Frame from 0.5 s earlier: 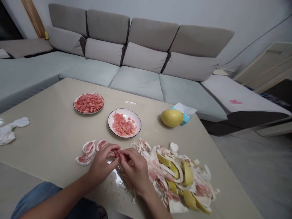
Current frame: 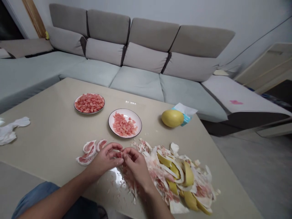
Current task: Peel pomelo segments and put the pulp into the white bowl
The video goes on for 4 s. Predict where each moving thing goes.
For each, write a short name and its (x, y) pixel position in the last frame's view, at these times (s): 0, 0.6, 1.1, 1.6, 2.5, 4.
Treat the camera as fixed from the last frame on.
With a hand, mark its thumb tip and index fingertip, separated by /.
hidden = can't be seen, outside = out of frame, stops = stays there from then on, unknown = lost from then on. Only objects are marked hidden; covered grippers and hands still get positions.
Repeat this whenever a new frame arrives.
left hand: (123, 159)/(121, 150) (121, 153)/(119, 150) (121, 153)/(119, 151) (118, 151)/(118, 148) (121, 151)/(118, 152) (117, 148)/(121, 148)
right hand: (122, 153)/(122, 156) (121, 154)/(122, 148) (124, 154)/(121, 156) (125, 151)/(122, 156) (125, 150)/(123, 155) (130, 149)/(130, 160)

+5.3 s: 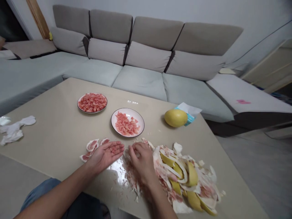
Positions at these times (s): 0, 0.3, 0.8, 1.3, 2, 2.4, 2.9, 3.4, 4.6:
pink pomelo segment with white membrane: (93, 145) (93, 145) hidden hidden (91, 144) (114, 150) (115, 153) (120, 156) (110, 150)
left hand: (114, 143)/(120, 143) (112, 140)/(117, 140) (126, 112)/(127, 113) (109, 139)/(108, 136) (95, 146)/(95, 143) (114, 151)/(114, 141) (116, 154)/(119, 146) (123, 158)/(126, 154) (112, 144)/(118, 147)
right hand: (131, 147)/(130, 152) (132, 148)/(128, 144) (127, 154)/(123, 150) (127, 151)/(126, 158) (124, 152)/(125, 162) (120, 154)/(118, 148) (122, 155)/(120, 160) (127, 154)/(125, 161) (132, 152)/(132, 164)

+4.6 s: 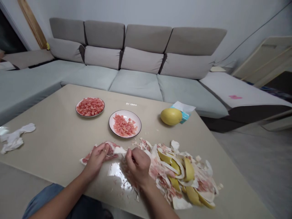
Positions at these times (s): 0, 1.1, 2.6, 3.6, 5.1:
pink pomelo segment with white membrane: (109, 150) (106, 143) (112, 150) (114, 154) (112, 148)
strip of white pomelo pith: (120, 150) (124, 160) hidden hidden hidden
left hand: (110, 145)/(116, 148) (104, 141)/(108, 135) (117, 151)/(116, 153) (114, 152)/(119, 144) (113, 150)/(115, 139)
right hand: (130, 151)/(130, 163) (129, 145)/(132, 144) (123, 155)/(120, 155) (122, 154)/(126, 162) (124, 151)/(129, 161)

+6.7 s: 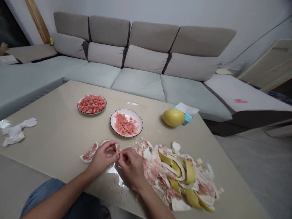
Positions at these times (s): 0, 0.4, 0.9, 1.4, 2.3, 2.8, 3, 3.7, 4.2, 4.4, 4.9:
pink pomelo segment with white membrane: (117, 150) (115, 156) (118, 154) (117, 151) (117, 153) (117, 153) (118, 153) (119, 158) (107, 148) (111, 149) (114, 149)
left hand: (119, 153)/(119, 145) (119, 156)/(121, 150) (117, 154)/(121, 146) (118, 154)/(120, 143) (118, 155)/(120, 145) (120, 154)/(122, 143) (120, 153)/(122, 143) (122, 156)/(124, 151) (111, 148)/(115, 149) (111, 148)/(116, 148) (115, 149)/(116, 147)
right hand: (121, 155)/(119, 157) (136, 148)/(135, 151) (125, 151)/(122, 151) (122, 152)/(118, 151) (122, 154)/(121, 158) (121, 152)/(119, 154) (121, 152)/(118, 151) (126, 152)/(124, 155) (136, 149)/(135, 150) (134, 150)/(135, 156) (124, 150)/(120, 151)

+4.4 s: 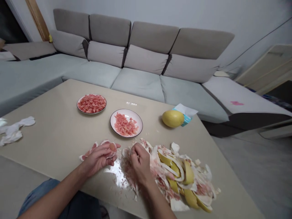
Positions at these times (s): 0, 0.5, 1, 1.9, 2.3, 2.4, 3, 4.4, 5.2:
pink pomelo segment with white membrane: (111, 149) (114, 149) (114, 153) (117, 157) (112, 153) (112, 153) (112, 152) (101, 142) (110, 155)
thin scrap of pomelo membrane: hidden hidden hidden hidden hidden hidden (120, 153) (136, 142) hidden
left hand: (112, 149)/(116, 148) (115, 150)/(116, 148) (115, 153)/(120, 146) (117, 159)/(117, 155) (117, 154)/(117, 151) (116, 153)/(116, 148) (113, 151)/(115, 144) (106, 141)/(103, 134) (117, 148)/(116, 152)
right hand: (134, 151)/(135, 157) (125, 151)/(121, 152) (120, 156)/(116, 157) (119, 157)/(120, 161) (116, 155)/(118, 159) (118, 154)/(119, 158) (122, 152)/(121, 153) (136, 142)/(133, 144) (127, 147)/(123, 148)

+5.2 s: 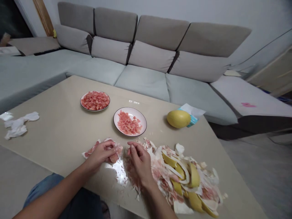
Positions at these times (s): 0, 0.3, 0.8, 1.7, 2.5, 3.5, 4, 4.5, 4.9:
pink pomelo segment with white membrane: (114, 154) (114, 151) (114, 155) (115, 156) (114, 158) (112, 151) (109, 150) (113, 154) (117, 161)
small bit of pink pomelo pulp: hidden hidden hidden hidden hidden (125, 145) (127, 149) (132, 123) hidden
left hand: (121, 147)/(120, 150) (118, 144)/(119, 145) (121, 148)/(120, 152) (121, 151)/(123, 152) (121, 151)/(123, 152) (118, 144)/(120, 144) (114, 142)/(117, 141) (119, 145)/(121, 149) (122, 153)/(124, 156)
right hand: (131, 146)/(127, 147) (129, 149)/(124, 147) (121, 150)/(120, 149) (121, 153)/(119, 150) (121, 153)/(120, 151) (127, 146)/(127, 142) (126, 147)/(126, 151) (135, 126)/(133, 123) (125, 153)/(124, 153)

